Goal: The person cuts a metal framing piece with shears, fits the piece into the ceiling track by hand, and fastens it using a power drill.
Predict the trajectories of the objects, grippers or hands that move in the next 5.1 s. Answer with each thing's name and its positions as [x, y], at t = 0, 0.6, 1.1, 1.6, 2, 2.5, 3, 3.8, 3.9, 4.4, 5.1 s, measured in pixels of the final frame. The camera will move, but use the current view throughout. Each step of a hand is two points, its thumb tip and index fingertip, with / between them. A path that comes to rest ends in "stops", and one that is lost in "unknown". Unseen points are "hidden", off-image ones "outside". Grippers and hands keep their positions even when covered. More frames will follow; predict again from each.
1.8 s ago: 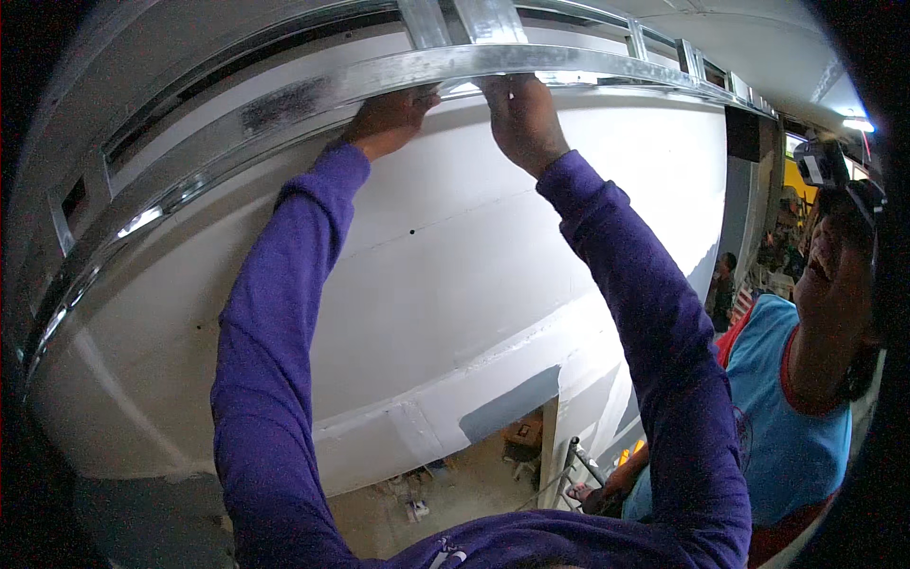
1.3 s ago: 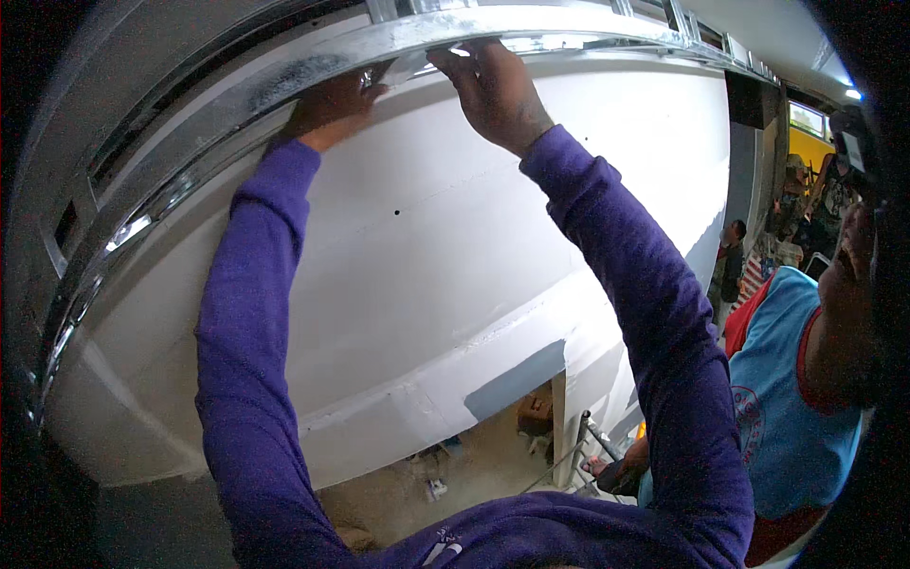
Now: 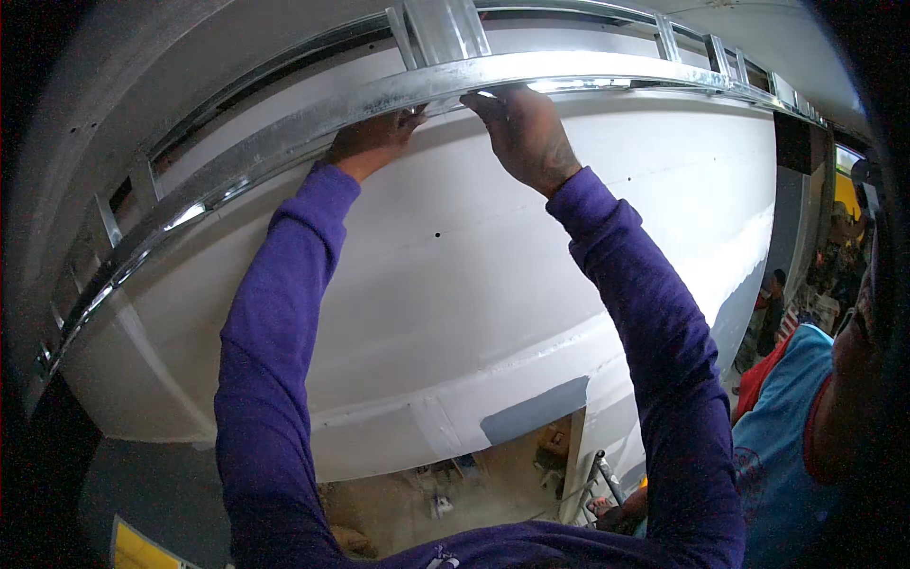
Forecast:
short metal framing piece: [446, 40] [440, 93] [437, 95] [434, 101] hidden hidden hidden hidden hidden hidden hidden
left hand: [421, 119]/[411, 116] [421, 120]/[407, 109] [419, 121]/[408, 103] [425, 141]/[405, 112] [504, 384]/[505, 368] [399, 524]/[405, 519] outside [343, 557]/[345, 537] [342, 558]/[343, 540] [347, 565]/[354, 543] [402, 560]/[407, 548]
right hand: [476, 104]/[466, 97] [474, 102]/[473, 92] [516, 139]/[524, 105] [449, 375]/[459, 337] [427, 549]/[448, 542] outside outside outside outside outside unknown

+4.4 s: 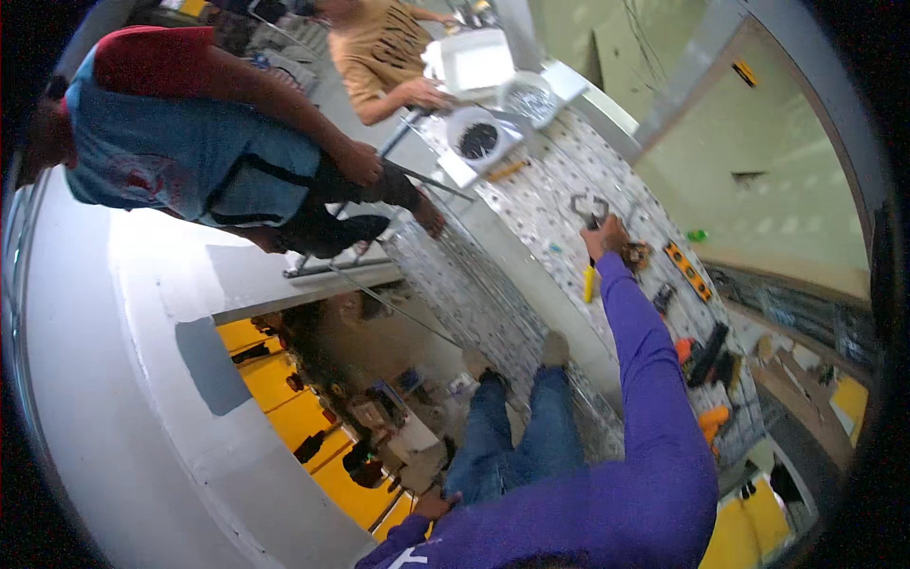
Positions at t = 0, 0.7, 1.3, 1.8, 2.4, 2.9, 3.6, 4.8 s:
locking C-clamp pliers: [593, 216] [582, 178] [552, 135] [558, 151] [576, 144] [590, 164] [228, 318] hidden
white tray with two fastener bowls: [503, 122] [503, 122] [503, 122] [503, 122] [502, 144] [492, 172] [492, 172] hidden
left hand: [463, 494]/[443, 491] [435, 440]/[425, 437] [388, 424]/[384, 419] [397, 388]/[395, 389] [506, 189]/[498, 185] [476, 308]/[479, 294] [115, 463]/[106, 461] unknown
right hand: [591, 230]/[611, 217] [556, 199]/[573, 181] [526, 142]/[546, 124] [540, 157]/[557, 148] [563, 160]/[582, 152] [589, 167]/[604, 147] [212, 354]/[220, 350] unknown

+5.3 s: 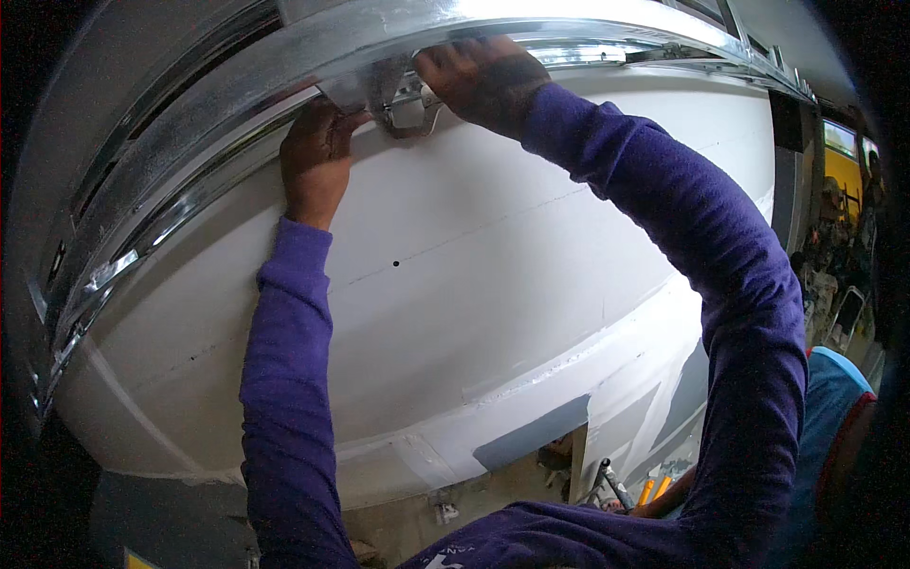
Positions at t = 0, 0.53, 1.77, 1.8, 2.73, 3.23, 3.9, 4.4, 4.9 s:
short metal framing piece: [350, 85] [363, 83] [376, 73] [377, 72] [372, 77] [375, 81] hidden hidden hidden
left hand: [357, 117]/[351, 116] [359, 118]/[361, 111] [363, 111]/[360, 100] [362, 111]/[359, 100] [363, 112]/[354, 93] [367, 119]/[340, 96] [429, 551]/[437, 548] [401, 559]/[404, 552] [418, 555]/[419, 551]
right hand: [440, 75]/[439, 57] [442, 69]/[437, 57] [441, 79]/[429, 77] [441, 81]/[428, 79] [433, 78]/[429, 79] [518, 68]/[507, 20] outside unknown

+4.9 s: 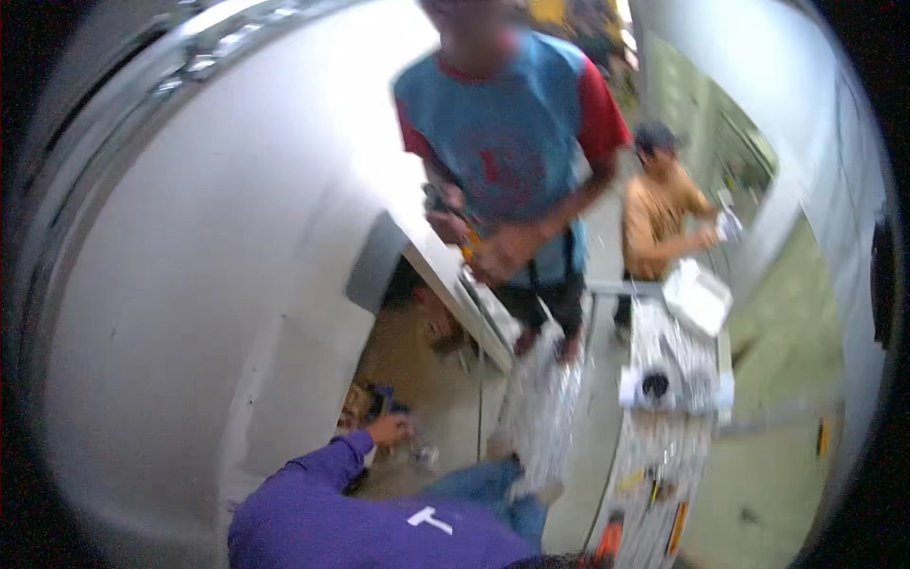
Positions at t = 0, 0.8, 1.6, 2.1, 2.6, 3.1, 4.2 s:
short metal framing piece: hidden hidden hidden [162, 88] [148, 65] [146, 65] [175, 40]
orange cordless power drill: [611, 541] [583, 481] [358, 218] [298, 89] [304, 83] [293, 64] [249, 74]
left hand: [406, 430]/[406, 431] [413, 405]/[414, 398] [201, 69]/[177, 59] [172, 90]/[159, 94] [156, 112]/[147, 98] [147, 123]/[149, 113] [168, 64]/[184, 59]
right hand: [587, 513]/[594, 503] [572, 500]/[583, 494] [373, 254]/[381, 239] [304, 130]/[307, 129] [311, 132]/[309, 134] [311, 119]/[301, 122] [237, 146]/[235, 148]

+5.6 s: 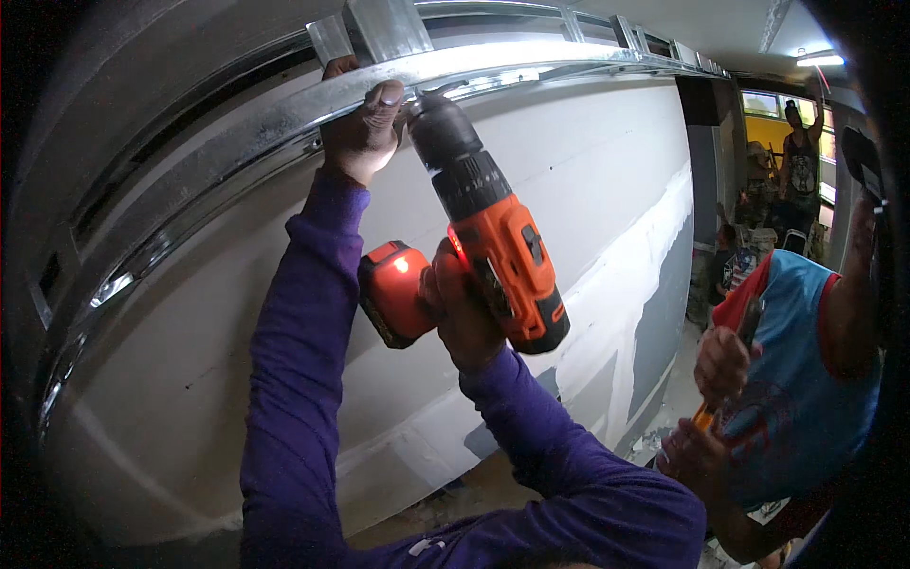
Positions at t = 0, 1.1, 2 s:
short metal framing piece: [390, 31] [355, 38] [431, 22]
orange cordless power drill: [481, 235] [548, 394] outside
left hand: [409, 91]/[391, 89] [435, 78]/[430, 56] [453, 84]/[443, 55]
right hand: [425, 275]/[437, 237] [499, 419]/[514, 393] [484, 232]/[486, 197]

